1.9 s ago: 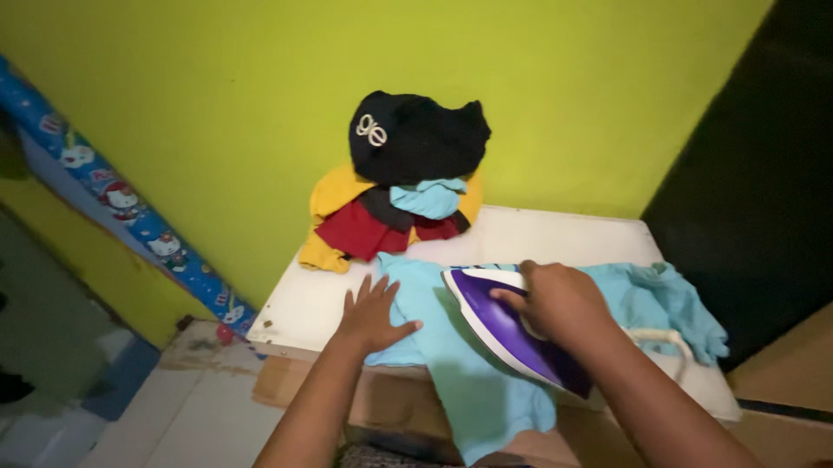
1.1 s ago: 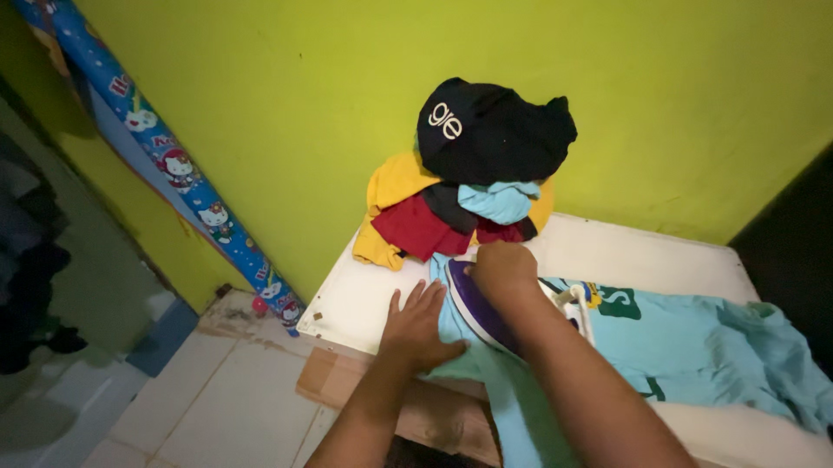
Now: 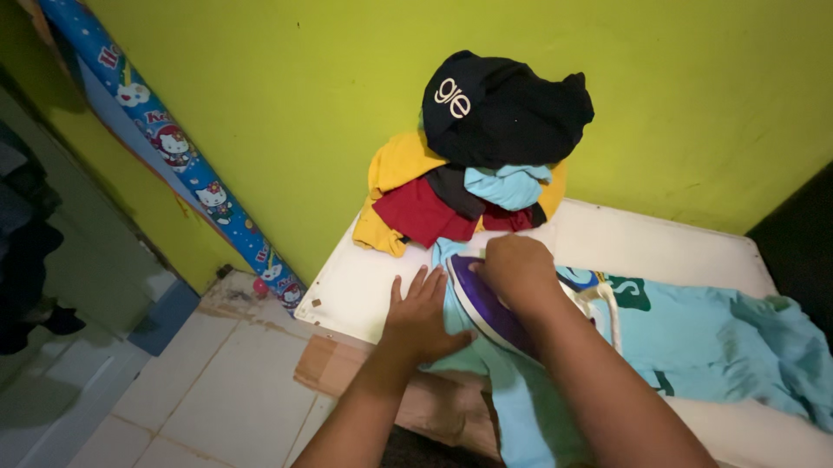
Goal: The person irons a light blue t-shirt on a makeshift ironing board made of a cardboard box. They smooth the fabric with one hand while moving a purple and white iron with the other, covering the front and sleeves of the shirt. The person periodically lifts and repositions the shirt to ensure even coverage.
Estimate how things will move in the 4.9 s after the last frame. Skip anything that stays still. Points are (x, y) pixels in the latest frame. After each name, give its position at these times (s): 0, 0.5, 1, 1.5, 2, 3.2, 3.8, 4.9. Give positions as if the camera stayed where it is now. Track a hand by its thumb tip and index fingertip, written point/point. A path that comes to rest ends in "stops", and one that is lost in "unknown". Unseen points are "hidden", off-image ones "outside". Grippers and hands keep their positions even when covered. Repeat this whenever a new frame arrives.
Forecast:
purple and white iron: (518, 309) (526, 322) (524, 319) (517, 306) (520, 303) (566, 343) (579, 343) (522, 296)
left hand: (472, 339)/(440, 272) (475, 342)/(440, 272) (476, 344)/(441, 272) (474, 342)/(437, 271) (477, 343)/(440, 271) (478, 336)/(439, 266) (477, 312)/(444, 265) (472, 315)/(442, 268)
right hand: (472, 272)/(497, 267) (479, 285)/(508, 281) (478, 284)/(505, 279) (471, 271)/(498, 265) (476, 269)/(501, 264) (520, 306)/(554, 304) (535, 302)/(571, 300) (480, 258)/(508, 254)

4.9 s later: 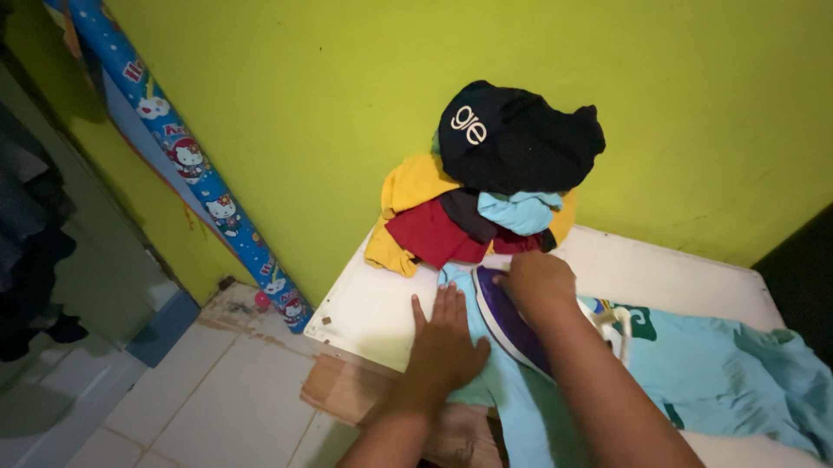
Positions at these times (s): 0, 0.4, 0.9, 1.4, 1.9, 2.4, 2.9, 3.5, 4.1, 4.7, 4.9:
purple and white iron: (536, 325) (551, 352) (545, 335) (554, 350) (660, 374) (676, 373) (667, 372) (686, 366) (691, 368) (692, 376) (713, 385)
left hand: (485, 342)/(456, 293) (489, 344)/(458, 294) (485, 342)/(460, 295) (487, 345)/(462, 297) (486, 344)/(462, 297) (484, 343)/(462, 296) (478, 336)/(455, 292) (541, 364)/(536, 325) (496, 429)/(530, 391) (547, 430)/(565, 427) (543, 424)/(567, 405)
right hand: (495, 285)/(522, 282) (507, 309)/(538, 307) (499, 296)/(526, 291) (506, 311)/(529, 306) (615, 356)/(630, 332) (612, 358)/(654, 339) (603, 330)/(654, 338) (627, 317)/(674, 329) (628, 324)/(675, 321) (633, 326)/(673, 322) (663, 327)/(698, 335)

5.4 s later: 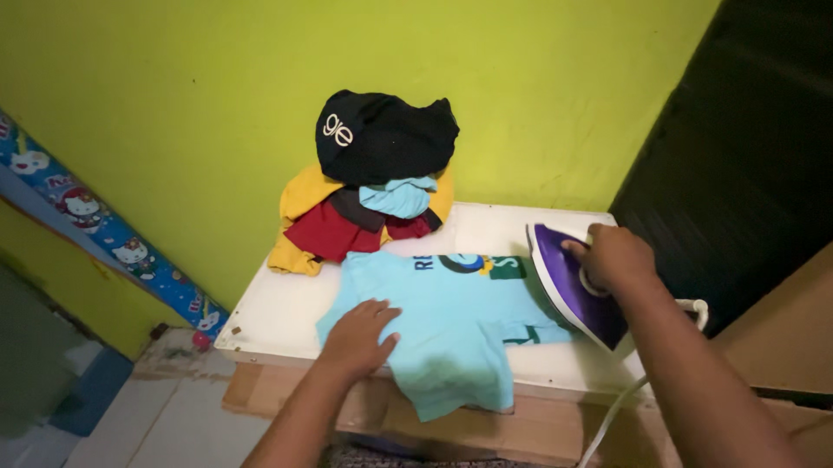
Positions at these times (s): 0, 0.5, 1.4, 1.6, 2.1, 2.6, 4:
purple and white iron: (588, 289) (574, 301) (584, 304) stops
light blue t-shirt: (488, 309) (473, 316) (469, 312) (467, 315) (474, 311) (477, 313) (473, 319)
left hand: (395, 336)/(396, 311) (321, 363)/(353, 331) (342, 354)/(342, 327) (338, 347)/(344, 328) (340, 285)/(339, 272) (346, 267)/(343, 267) (462, 348)/(414, 288)
right hand: (564, 246)/(591, 249) (541, 265)/(563, 266) (410, 339)/(408, 325) (456, 325)/(451, 313) (490, 280)/(486, 285) (500, 276)/(509, 279) (433, 309)/(445, 278)

